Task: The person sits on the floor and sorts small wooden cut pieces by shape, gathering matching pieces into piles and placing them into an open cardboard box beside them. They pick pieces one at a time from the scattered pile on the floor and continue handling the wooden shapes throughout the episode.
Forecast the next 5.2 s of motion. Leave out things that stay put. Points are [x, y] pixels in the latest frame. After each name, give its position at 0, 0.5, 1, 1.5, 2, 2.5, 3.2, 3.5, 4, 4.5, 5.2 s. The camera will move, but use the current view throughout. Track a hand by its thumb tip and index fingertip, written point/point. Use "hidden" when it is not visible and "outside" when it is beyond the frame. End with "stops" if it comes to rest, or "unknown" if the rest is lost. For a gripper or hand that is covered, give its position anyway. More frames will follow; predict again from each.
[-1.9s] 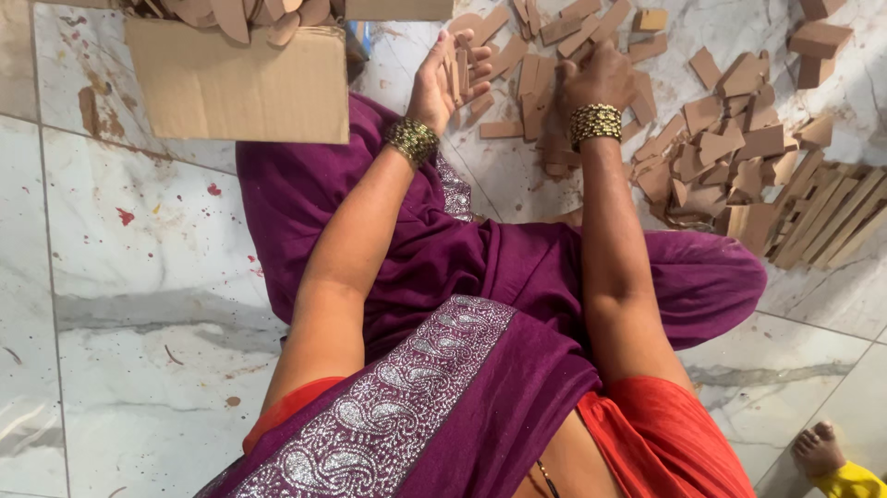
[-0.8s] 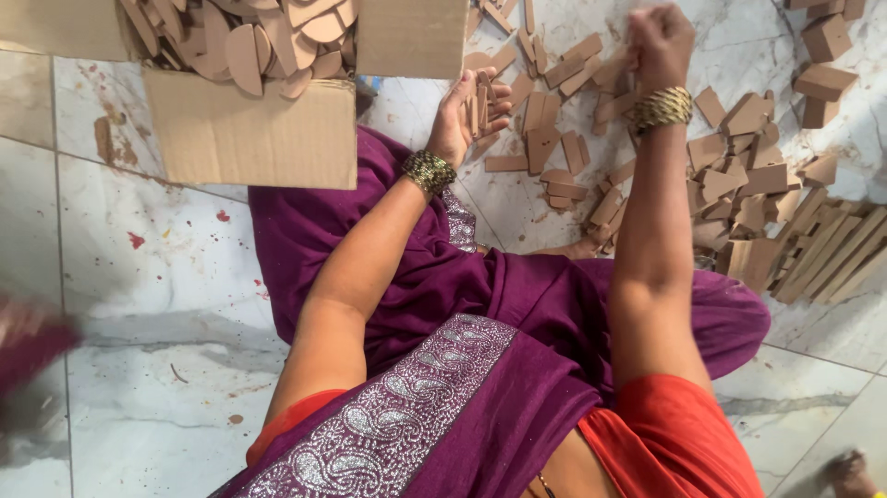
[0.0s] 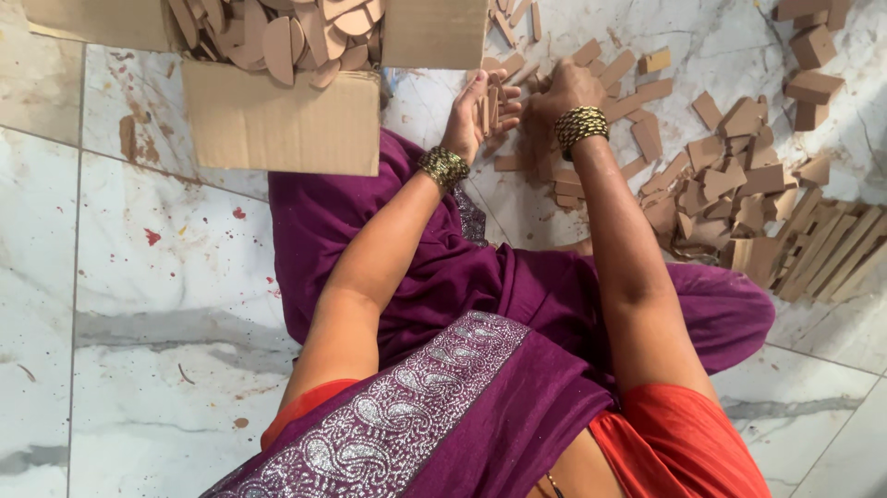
bunch of thin wooden strips: [489, 108] [484, 109] [474, 111] [472, 106] [480, 106] [486, 107] [471, 105] [463, 102] [473, 108] stops
left hand: [478, 65]/[507, 67] [473, 61]/[503, 61] [460, 65]/[505, 68] [453, 64]/[489, 68] [458, 65]/[498, 68] [470, 73]/[503, 73] [454, 69]/[481, 64] [440, 66]/[463, 66] [453, 72]/[477, 69] [454, 72]/[488, 60] [452, 73]/[486, 66]
right hand: [531, 91]/[548, 84] [567, 101]/[579, 109] [498, 97]/[495, 88] [533, 97]/[535, 93] [531, 67]/[523, 60] [558, 33]/[559, 20] [501, 32]/[510, 14] [496, 21]/[505, 9] [501, 8]/outside [492, 80]/[495, 68] outside

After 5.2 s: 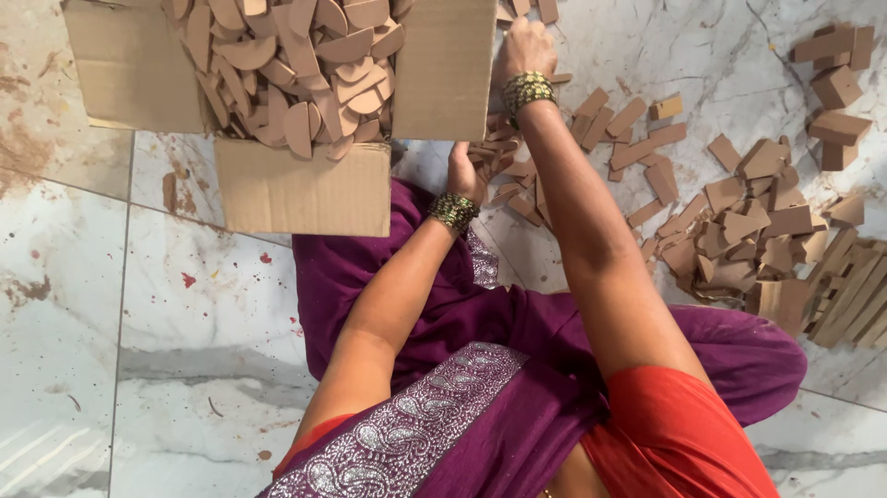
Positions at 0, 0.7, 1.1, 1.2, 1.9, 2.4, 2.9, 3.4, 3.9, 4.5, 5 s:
bunch of thin wooden strips: [486, 152] [488, 146] [488, 145] [487, 145] [482, 144] [480, 146] [472, 147] [468, 150] [471, 152] [480, 155] [483, 155]
thin wooden stick: hidden hidden hidden hidden hidden hidden hidden hidden [562, 148] [530, 118] hidden
left hand: [465, 122]/[498, 114] [466, 115]/[496, 108] [468, 117]/[498, 111] [466, 119]/[495, 111] [473, 110]/[501, 106] [459, 110]/[495, 102] [446, 109]/[480, 107] [440, 111]/[478, 106] [447, 112]/[484, 109] [459, 115]/[494, 112] [462, 119]/[495, 114]
right hand: [504, 48]/[518, 23] [569, 76]/[577, 71] [523, 85]/[525, 71] [531, 84]/[541, 63] [488, 149]/[491, 134] [524, 132]/[531, 130] [521, 137]/[526, 133] [522, 150]/[526, 132] [579, 131]/[576, 122] [520, 116]/[528, 108] [501, 54]/[513, 36]

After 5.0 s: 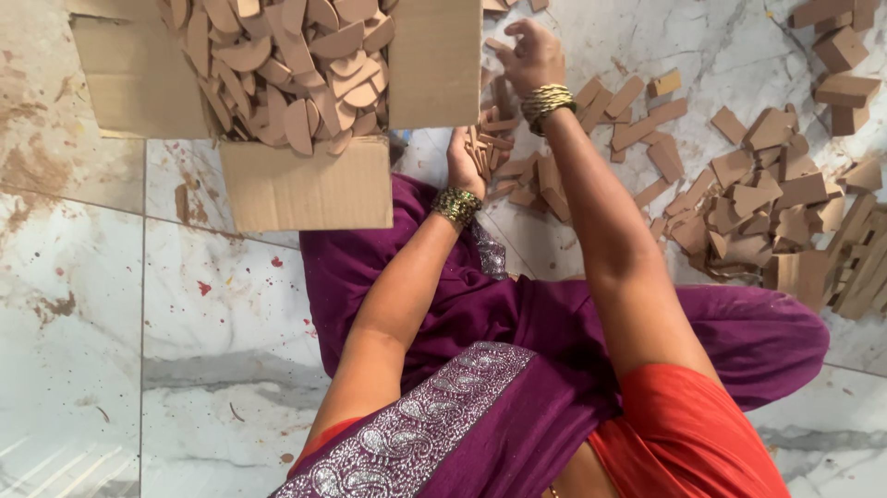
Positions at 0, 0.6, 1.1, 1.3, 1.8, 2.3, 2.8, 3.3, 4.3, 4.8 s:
bunch of thin wooden strips: [484, 147] [486, 142] [476, 167] [493, 172] [590, 164] [647, 152] [728, 50] [729, 17] hidden hidden
small narrow wooden piece: [499, 47] [530, 91] hidden hidden hidden hidden hidden hidden hidden hidden
left hand: [460, 112]/[493, 105] [459, 104]/[498, 98] [459, 123]/[484, 127] [462, 141]/[499, 138] [582, 137]/[591, 109] [601, 155]/[585, 107] [414, 107]/[441, 110] [429, 103]/[451, 104] [450, 116]/[451, 128] [487, 133]/[484, 129]
right hand: [494, 44]/[505, 26] [525, 97]/[535, 90] [477, 182]/[472, 175] [538, 148]/[528, 134] [612, 137]/[583, 114] [677, 141]/[665, 114] [769, 27]/[738, 7] outside [582, 160]/[584, 144] [571, 162]/[574, 144]

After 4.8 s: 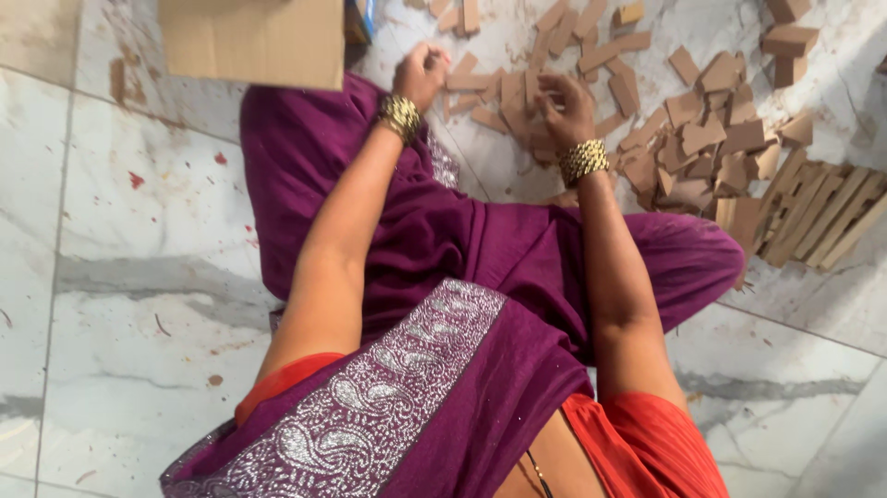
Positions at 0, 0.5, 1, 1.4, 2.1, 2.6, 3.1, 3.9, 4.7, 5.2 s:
few small flat wooden pieces: hidden hidden hidden [580, 91] [556, 86] [550, 84] [564, 80] [586, 51] [611, 17] [549, 51]
left hand: [454, 46]/[452, 44] [467, 87]/[475, 72] [471, 108]/[480, 72] [476, 95]/[471, 55] [472, 90]/[476, 72] [474, 100]/[473, 67] [475, 116]/[472, 65] [493, 80]/[472, 57] [490, 53]/[476, 17] [478, 90]/[481, 49]
right hand: [536, 93]/[540, 76] [516, 105]/[521, 85] [525, 106]/[530, 91] [574, 83]/[586, 77] [546, 85]/[558, 82] [542, 80]/[549, 78] [548, 67]/[565, 70] unknown

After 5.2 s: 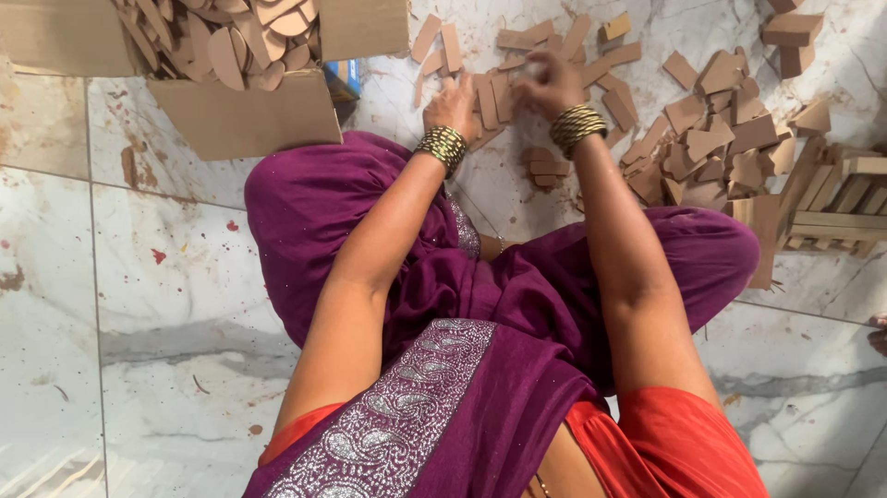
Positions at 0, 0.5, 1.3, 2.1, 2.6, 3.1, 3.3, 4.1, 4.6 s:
few small flat wooden pieces: [538, 71] [556, 62] [530, 69] [530, 68] [514, 76] [509, 73] [514, 69] [535, 65] [582, 76]
left hand: [472, 118]/[469, 78] [477, 68]/[478, 57] [481, 114]/[474, 78] [492, 120]/[474, 79] [476, 123]/[478, 96] [487, 132]/[480, 120] [487, 130]/[481, 112] [472, 112]/[478, 81] [483, 157]/[476, 101]
right hand: [522, 86]/[531, 55] [539, 72]/[554, 51] [509, 83]/[521, 63] [510, 81]/[527, 55] [511, 75]/[509, 64] [507, 72]/[503, 59] [500, 63]/[498, 55] [517, 63]/[531, 33] [570, 73]/[597, 27]

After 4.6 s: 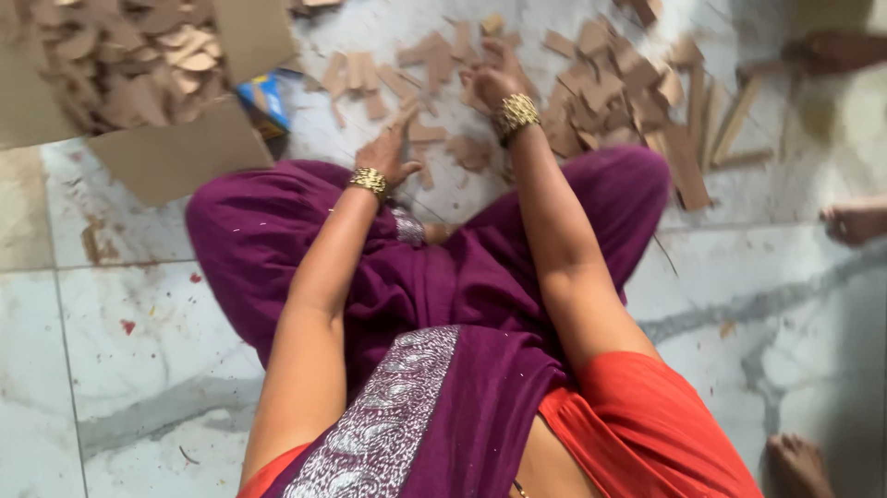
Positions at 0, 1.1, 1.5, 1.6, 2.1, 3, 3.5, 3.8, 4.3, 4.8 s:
few small flat wooden pieces: [481, 72] [474, 103] [482, 97] [484, 97] [510, 87] hidden hidden hidden hidden hidden
left hand: [421, 166]/[399, 119] [419, 177]/[419, 158] [416, 179]/[416, 160] [419, 193]/[416, 164] [418, 172]/[415, 151] [420, 151]/[416, 128] [416, 143]/[417, 117] [452, 167]/[473, 146] [442, 172]/[444, 135] [440, 154]/[430, 100]
right hand: [469, 71]/[480, 30] [468, 84]/[471, 64] [482, 95]/[487, 60] [484, 97]/[491, 62] [519, 69]/[524, 46] [515, 100]/[528, 87] [515, 105]/[538, 98] [499, 120]/[520, 116] [486, 120]/[507, 103] [471, 95]/[483, 88]

